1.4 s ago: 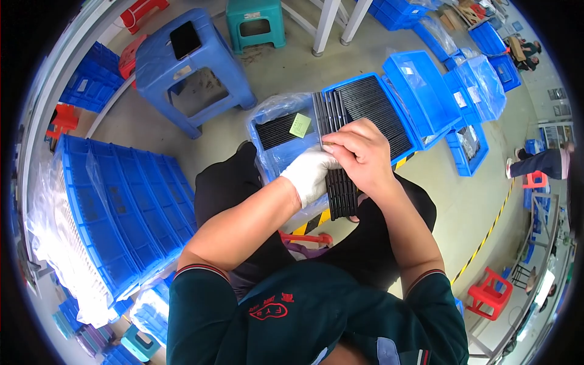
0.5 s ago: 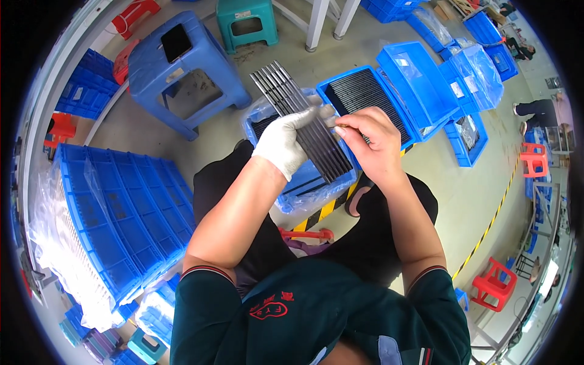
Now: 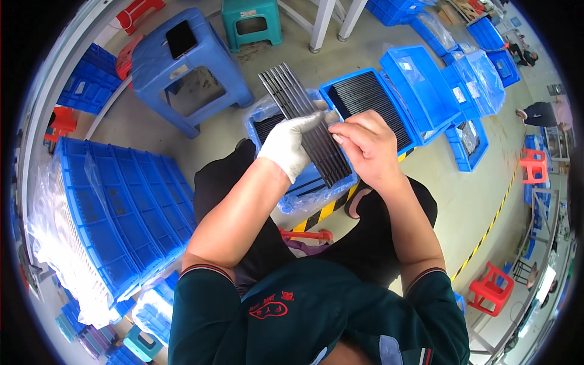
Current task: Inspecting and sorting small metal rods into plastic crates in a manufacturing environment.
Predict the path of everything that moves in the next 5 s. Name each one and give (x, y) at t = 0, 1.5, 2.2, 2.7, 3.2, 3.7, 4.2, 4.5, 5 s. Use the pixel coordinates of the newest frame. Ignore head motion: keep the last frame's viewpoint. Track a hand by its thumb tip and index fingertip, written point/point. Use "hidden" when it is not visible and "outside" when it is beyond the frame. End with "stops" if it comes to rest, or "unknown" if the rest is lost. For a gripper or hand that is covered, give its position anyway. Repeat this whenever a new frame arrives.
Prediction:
small metal pin tool: (328, 130) (325, 133) (319, 139) (323, 136) (317, 140) (321, 138) (317, 141) (318, 140) (313, 145)
right hand: (340, 136)/(339, 129) (335, 137)/(334, 129) (332, 143)/(331, 136) (331, 140)/(332, 132) (328, 143)/(327, 135) (328, 143)/(327, 134) (327, 146)/(326, 137) (327, 145)/(326, 136) (324, 148)/(322, 139)

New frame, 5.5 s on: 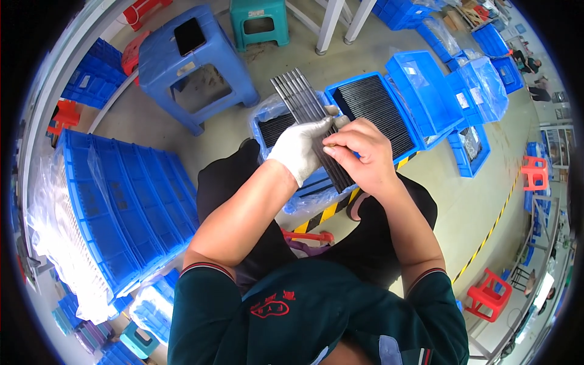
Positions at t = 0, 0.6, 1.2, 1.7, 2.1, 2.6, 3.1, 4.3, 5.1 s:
bundle of black metal rods: (315, 131) (315, 131) (314, 172) (350, 158) (371, 150) (385, 142) (390, 144) stops
left hand: (325, 117)/(333, 109) (324, 121)/(331, 116) (323, 160)/(327, 164) (350, 171)/(349, 175) (379, 154)/(377, 156) (383, 143)/(378, 144) (389, 144)/(385, 138) (391, 155)/(389, 154) (351, 173)/(350, 166)
right hand: (331, 150)/(330, 140) (328, 154)/(330, 147) (380, 158)/(385, 157) (397, 199)/(408, 188) (424, 189)/(430, 176) (441, 182)/(444, 169) (438, 180)/(444, 164) (437, 181)/(442, 167) (435, 153)/(443, 148)

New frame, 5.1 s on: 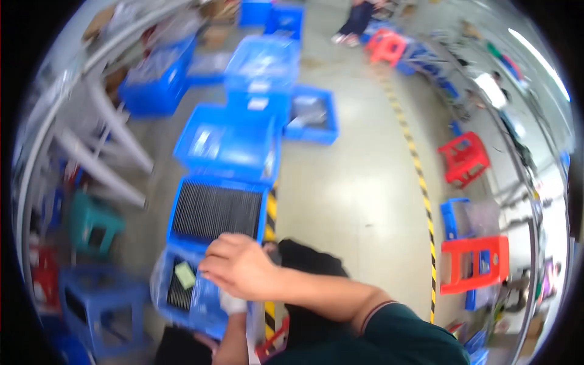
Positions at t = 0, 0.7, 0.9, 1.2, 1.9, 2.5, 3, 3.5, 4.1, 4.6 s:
bundle of black metal rods: (238, 305) (238, 305) (238, 305) (238, 305) (238, 305) (238, 305) (238, 305) (234, 304) (228, 302) (188, 293)
small metal pin tool: hidden (508, 127) (529, 144) (541, 170) hidden hidden hidden (271, 214) stops
left hand: (239, 281)/(234, 276) (218, 298)/(217, 295) (218, 295)/(217, 292) (218, 294)/(218, 292) (218, 295)/(219, 296) (205, 302)/(195, 298) (231, 305)/(228, 300) (242, 300)/(240, 298) (234, 299)/(232, 298) (199, 289)/(198, 289)
right hand: (211, 274)/(208, 267) (512, 138)/(507, 135) (532, 152)/(528, 155) (544, 174)/(542, 171) (538, 181)/(532, 186) (404, 195)/(390, 195) (280, 206)/(271, 211) (276, 209)/(265, 215) (273, 212)/(262, 217) (271, 212)/(264, 218)

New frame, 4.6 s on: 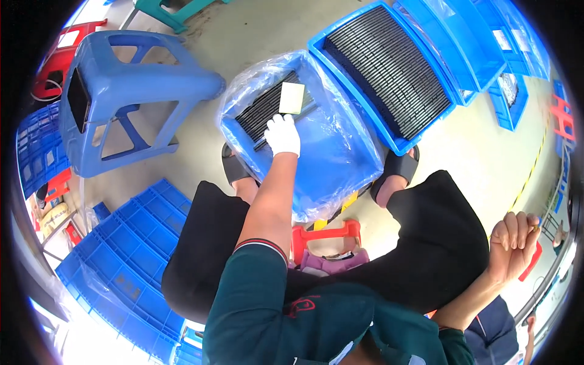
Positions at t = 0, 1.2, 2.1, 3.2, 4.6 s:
bundle of black metal rods: (279, 123) (292, 136) (324, 179) (404, 303) (376, 319)
small metal pin tool: (536, 227) (536, 229) (531, 242) (506, 214) (442, 139)
left hand: (289, 124)/(287, 122) (292, 136)/(292, 129) (322, 163)/(327, 163) (385, 268)/(398, 225) (389, 270)/(410, 234)
right hand: (540, 230)/(535, 225) (539, 231)/(534, 226) (533, 245)/(532, 238) (515, 219)/(511, 214) (474, 153)/(461, 122)

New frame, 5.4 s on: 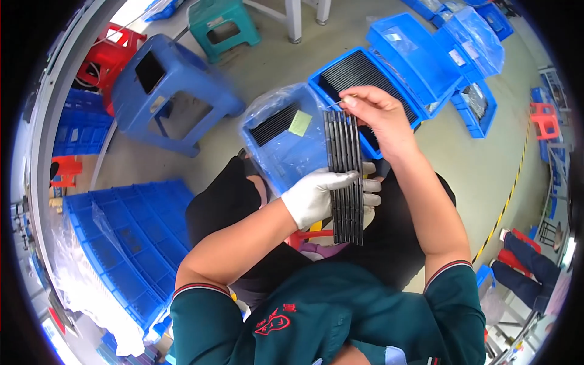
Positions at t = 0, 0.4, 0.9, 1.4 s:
bundle of black metal rods: (345, 178) (353, 175) (356, 173) (358, 180)
left hand: (355, 172)/(371, 169) (363, 170)/(381, 164) (370, 186)/(385, 161) (371, 190)/(384, 170)

